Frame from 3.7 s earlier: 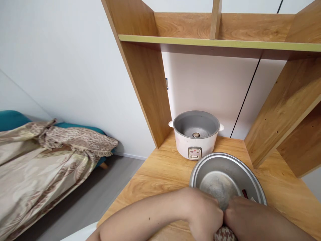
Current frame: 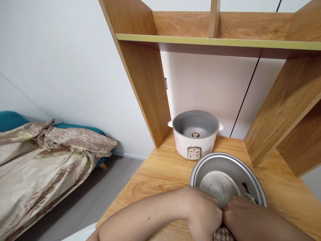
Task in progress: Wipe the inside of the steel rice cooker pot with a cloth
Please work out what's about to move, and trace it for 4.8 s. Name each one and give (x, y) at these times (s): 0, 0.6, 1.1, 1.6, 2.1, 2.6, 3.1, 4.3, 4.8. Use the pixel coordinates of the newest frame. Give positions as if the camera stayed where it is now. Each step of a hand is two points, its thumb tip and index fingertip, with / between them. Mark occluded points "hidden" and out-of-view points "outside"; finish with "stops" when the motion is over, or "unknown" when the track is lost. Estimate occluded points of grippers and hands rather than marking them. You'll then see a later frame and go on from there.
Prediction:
patterned brown cloth: hidden (224, 235) (225, 235) (229, 236) stops
left hand: outside/(204, 229) outside/(204, 230) outside/(204, 230) outside/(204, 233) outside/(204, 233) outside/(205, 234) outside/(203, 233) outside/(203, 230) outside/(210, 232)

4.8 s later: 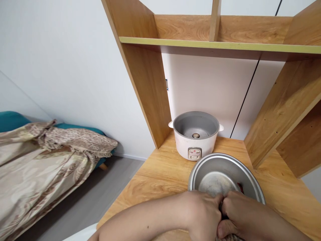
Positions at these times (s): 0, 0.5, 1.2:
left hand: outside/(210, 233) outside/(222, 207) outside/(213, 223)
right hand: (213, 240)/(223, 237) outside/(214, 227) (214, 236)/(220, 226)

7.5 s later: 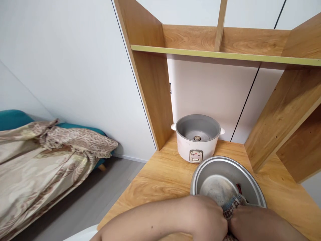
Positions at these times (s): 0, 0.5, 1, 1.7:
patterned brown cloth: (233, 206) (244, 203) (249, 202) (237, 202)
left hand: outside outside/(204, 240) outside/(206, 238) outside/(208, 239)

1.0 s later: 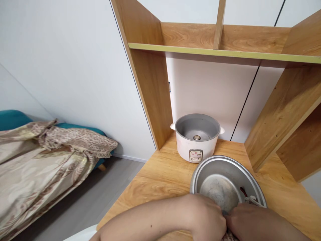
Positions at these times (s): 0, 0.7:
patterned brown cloth: (249, 202) (237, 201)

